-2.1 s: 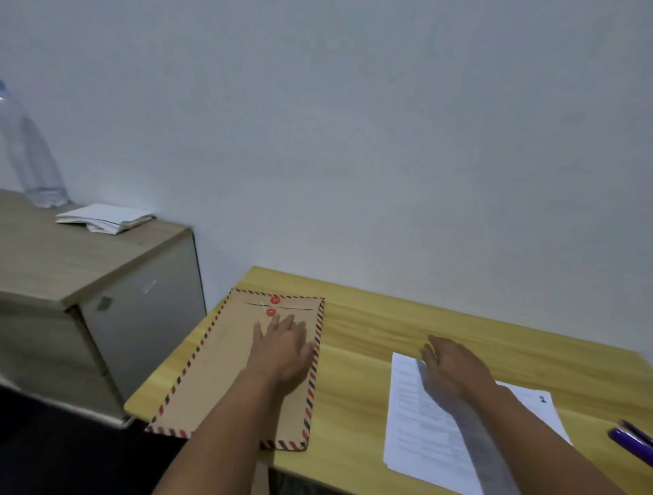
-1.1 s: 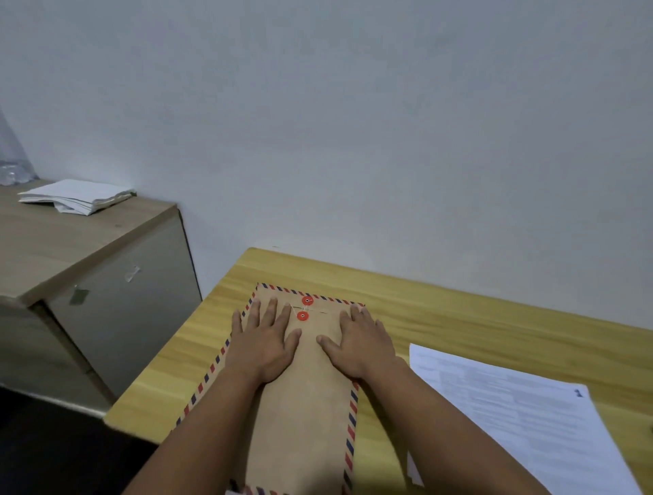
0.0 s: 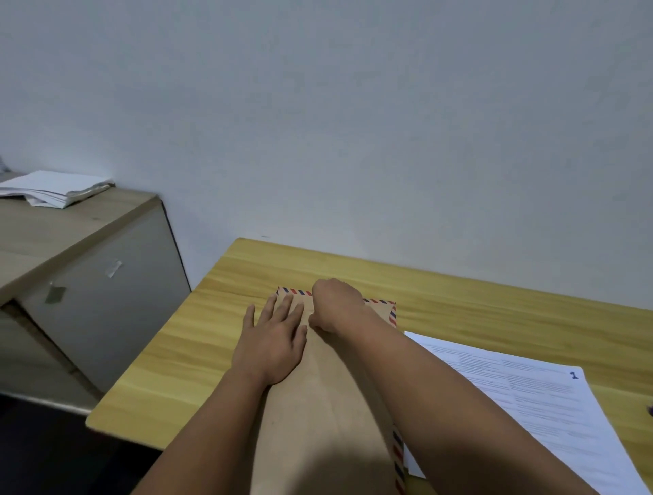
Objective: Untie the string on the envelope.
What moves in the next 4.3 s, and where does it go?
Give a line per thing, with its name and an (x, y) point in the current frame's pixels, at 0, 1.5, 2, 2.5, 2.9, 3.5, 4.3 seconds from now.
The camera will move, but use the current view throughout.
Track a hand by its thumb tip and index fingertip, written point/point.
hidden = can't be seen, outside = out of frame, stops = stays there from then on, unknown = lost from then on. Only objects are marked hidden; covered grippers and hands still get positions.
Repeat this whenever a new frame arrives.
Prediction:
thin white envelope string: hidden (344, 314) (349, 304) (325, 296) (335, 312) (334, 318) (334, 308)
right hand: (317, 311)/(320, 304) (353, 326)/(360, 330) (377, 280)/(376, 288) (315, 279)/(320, 278) (343, 307)/(354, 310) (328, 334)/(335, 338) (326, 269)/(325, 271)

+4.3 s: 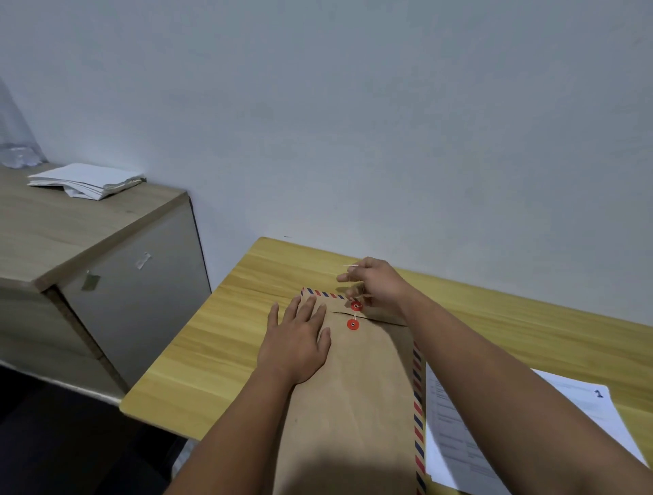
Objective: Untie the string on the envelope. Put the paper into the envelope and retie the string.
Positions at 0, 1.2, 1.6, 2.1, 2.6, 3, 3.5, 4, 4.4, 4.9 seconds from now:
brown envelope with striped border: (348, 396) (348, 396) (348, 396) (348, 396) (347, 393) (318, 351) (339, 355) (340, 371) (333, 357) (335, 346)
thin white envelope string: (354, 311) (364, 309) (333, 315) (376, 299) (361, 305) hidden hidden hidden hidden hidden
left hand: (326, 327)/(322, 303) (326, 326)/(322, 302) (327, 327)/(323, 304) (328, 329)/(322, 305) (329, 328)/(325, 297) (351, 325)/(345, 300) (454, 398)/(410, 347) (438, 402)/(427, 344) (423, 375)/(421, 350) (418, 389)/(414, 349)
right hand: (350, 272)/(350, 274) (379, 291)/(386, 295) (342, 314)/(344, 316) (393, 286)/(393, 290) (368, 305)/(362, 302) (428, 303)/(431, 311) (460, 384)/(449, 355) (465, 398)/(469, 350) (454, 381)/(451, 348) (579, 402)/(589, 382)

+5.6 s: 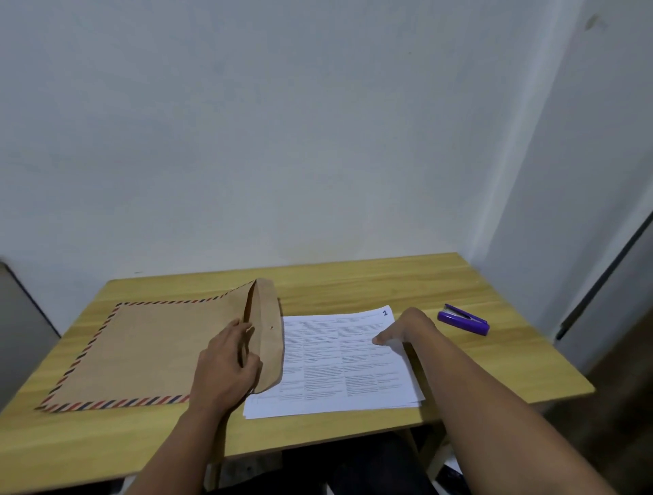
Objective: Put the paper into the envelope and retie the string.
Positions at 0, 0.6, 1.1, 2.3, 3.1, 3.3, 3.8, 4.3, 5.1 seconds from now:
brown envelope with striped border: (165, 349) (166, 352) (163, 348) (179, 341) (204, 342) (197, 343) (241, 359) (293, 373) (290, 393)
printed white paper sheets: (332, 362) (357, 348) (344, 277) (278, 329) hidden hidden hidden hidden hidden
left hand: (254, 354)/(250, 326) (252, 350)/(251, 321) (247, 342)/(248, 314) (251, 337)/(253, 314) (269, 339)/(272, 304) (265, 340)/(268, 302) (297, 328)/(282, 301) (280, 335)/(270, 302) (262, 333)/(267, 309)
right hand: (371, 342)/(401, 334) (411, 301)/(401, 294) (410, 231)/(408, 206) (304, 312)/(291, 291) (278, 334)/(270, 342) (283, 324)/(279, 333) (330, 344)/(320, 340) (302, 285)/(297, 287) (309, 316)/(310, 318)

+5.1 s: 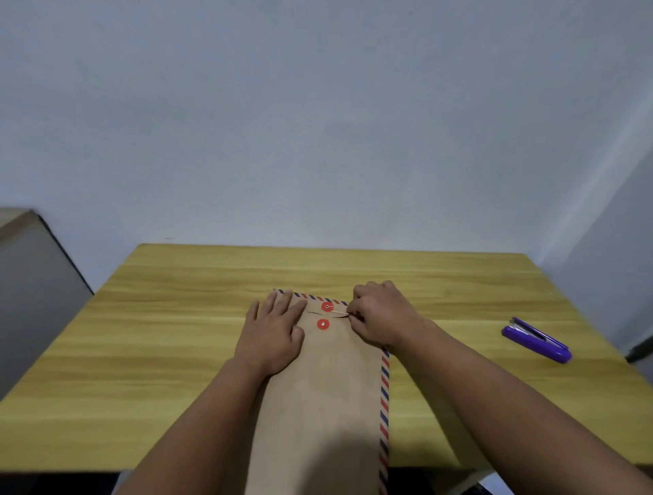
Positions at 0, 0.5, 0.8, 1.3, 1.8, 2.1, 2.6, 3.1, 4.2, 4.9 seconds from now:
thin white envelope string: (340, 309) (335, 310) (332, 311) (327, 312) (334, 313) (329, 312) (325, 317) (334, 307) (326, 324) (326, 314)
left hand: (296, 325)/(303, 297) (295, 329)/(286, 304) (297, 340)/(297, 308) (300, 332)/(299, 304) stops
right hand: (350, 312)/(350, 313) (383, 315)/(386, 318) (348, 308)/(341, 308) (343, 305)/(352, 310) (350, 314)/(348, 317) (347, 305)/(354, 312) (328, 315)/(334, 312) (348, 283)/(334, 282) (328, 316)/(335, 316) (339, 320)/(343, 320)

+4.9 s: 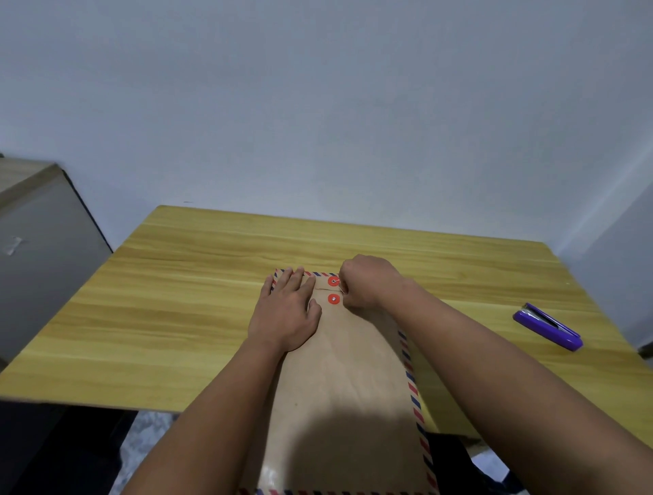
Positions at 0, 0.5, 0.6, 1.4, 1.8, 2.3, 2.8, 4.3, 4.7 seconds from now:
thin white envelope string: (340, 285) (340, 271) (346, 265) (354, 208) (340, 260) (345, 298) (336, 303) hidden hidden
right hand: (352, 292)/(356, 291) (343, 267)/(350, 272) (348, 260)/(356, 264) (352, 185)/(362, 205) (341, 247)/(353, 261) (365, 301)/(361, 309) (351, 308)/(348, 308) (339, 304)/(338, 302) (322, 285)/(326, 294)

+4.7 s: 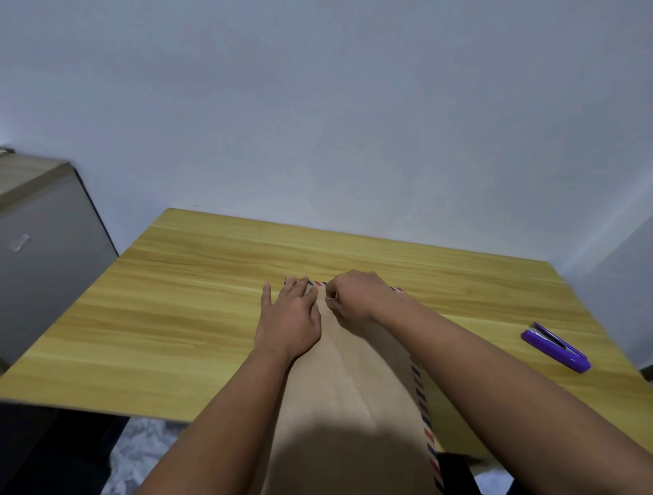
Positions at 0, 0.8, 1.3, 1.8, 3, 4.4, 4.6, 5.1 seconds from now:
right hand: (332, 296)/(336, 306) (357, 284)/(357, 287) (341, 288)/(338, 288) (368, 323)/(374, 331) (354, 293)/(355, 298) (357, 280)/(355, 286) (352, 284)/(350, 286) (360, 305)/(358, 314)

